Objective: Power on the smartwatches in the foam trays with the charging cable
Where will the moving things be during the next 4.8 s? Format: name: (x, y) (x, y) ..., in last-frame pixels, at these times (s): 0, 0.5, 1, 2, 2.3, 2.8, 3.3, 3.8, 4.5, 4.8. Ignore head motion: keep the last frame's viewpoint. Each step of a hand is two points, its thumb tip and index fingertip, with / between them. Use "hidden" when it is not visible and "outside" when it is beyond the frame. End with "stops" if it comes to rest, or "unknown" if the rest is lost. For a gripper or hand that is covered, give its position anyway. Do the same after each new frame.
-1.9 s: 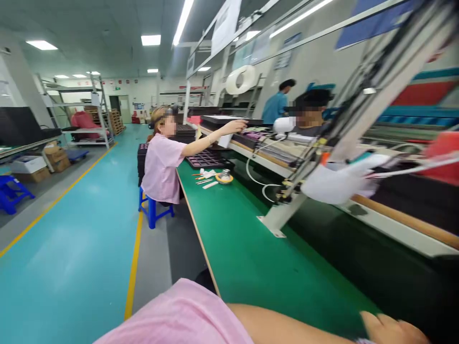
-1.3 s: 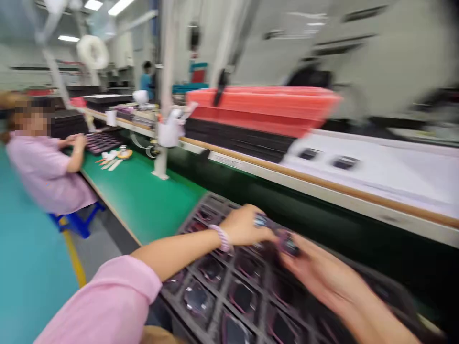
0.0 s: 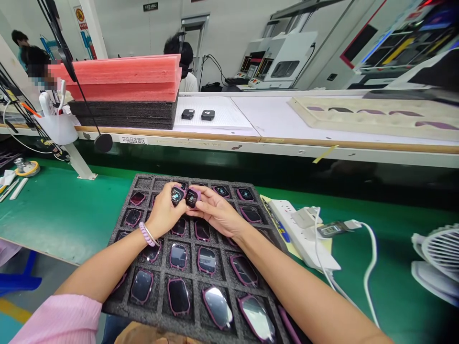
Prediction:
purple smartwatch body: (176, 196) (176, 195) (177, 196) (181, 198) (184, 196) stops
purple smartwatch body: (191, 198) (191, 199) (192, 199) (197, 197) (202, 194) stops
right hand: (195, 203)/(190, 188) (196, 204)/(190, 190) (196, 205)/(190, 189) (200, 196)/(193, 187) (205, 195)/(198, 184) (201, 201)/(197, 188) (200, 202)/(198, 188) (201, 204)/(198, 188) stops

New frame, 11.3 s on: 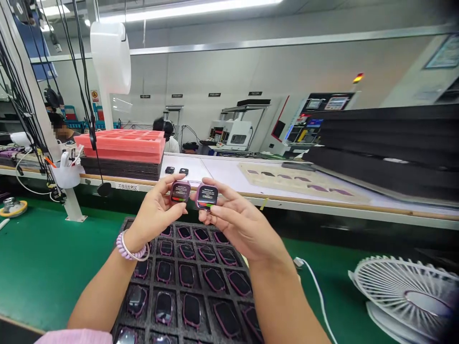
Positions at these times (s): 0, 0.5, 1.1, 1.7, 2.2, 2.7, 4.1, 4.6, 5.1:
purple smartwatch body: (180, 192) (192, 198) (188, 195) (181, 184) (176, 156) (176, 161) (152, 189) (123, 176) (104, 168)
purple smartwatch body: (207, 195) (214, 199) (208, 196) (203, 188) (201, 157) (200, 163) (248, 198) (204, 197) (178, 197)
left hand: (190, 205)/(187, 176) (194, 205)/(195, 181) (187, 203)/(191, 179) (185, 194)/(182, 169) (183, 171)/(181, 140) (185, 172)/(178, 145) (152, 211)/(152, 178) unknown
right hand: (208, 205)/(202, 180) (208, 202)/(206, 186) (202, 204)/(201, 185) (211, 180)/(200, 172) (199, 166)/(198, 145) (196, 174)/(197, 149) (259, 198)/(238, 182) unknown

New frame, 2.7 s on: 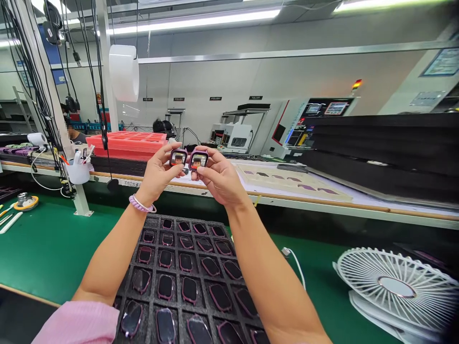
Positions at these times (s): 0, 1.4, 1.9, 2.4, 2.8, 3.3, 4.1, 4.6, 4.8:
purple smartwatch body: (179, 159) (161, 178) (136, 170) (118, 164) (136, 209) (139, 220) hidden hidden hidden
purple smartwatch body: (199, 161) (236, 187) (202, 189) (180, 190) (153, 216) (153, 222) hidden hidden hidden
purple smartwatch body: (167, 225) (167, 225) (167, 225) (167, 225) hidden hidden (175, 204) (171, 184) (171, 186)
purple smartwatch body: (184, 226) (184, 226) (184, 226) (184, 226) hidden hidden (183, 211) (186, 188) (186, 188)
left hand: (186, 167)/(181, 145) (161, 195)/(160, 170) unknown
right hand: (195, 169)/(196, 149) (243, 186)/(229, 175) unknown

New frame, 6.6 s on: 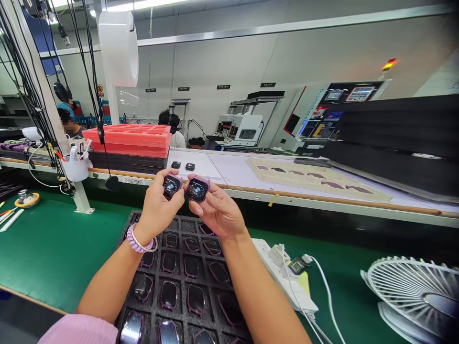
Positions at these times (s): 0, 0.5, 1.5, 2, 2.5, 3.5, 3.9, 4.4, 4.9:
left hand: (182, 191)/(178, 174) (183, 191)/(179, 174) (183, 187)/(175, 172) (180, 177)/(177, 171) (178, 189)/(178, 175) (183, 188)/(181, 174) (180, 193)/(180, 168) stops
right hand: (205, 193)/(191, 177) (207, 193)/(192, 177) (199, 189)/(189, 175) (203, 179)/(193, 175) (195, 191)/(193, 178) (194, 192)/(193, 177) stops

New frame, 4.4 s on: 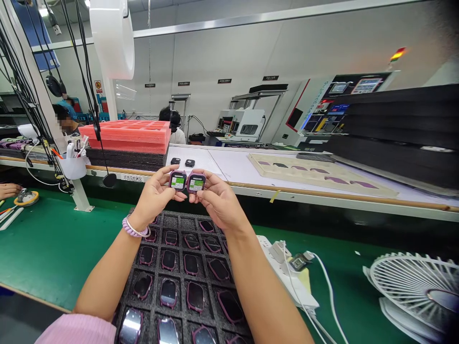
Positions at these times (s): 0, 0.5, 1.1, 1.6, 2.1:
right hand: (195, 192)/(193, 172) (193, 192)/(192, 173) (196, 182)/(192, 175) (193, 187)/(192, 175) (193, 187)/(191, 175)

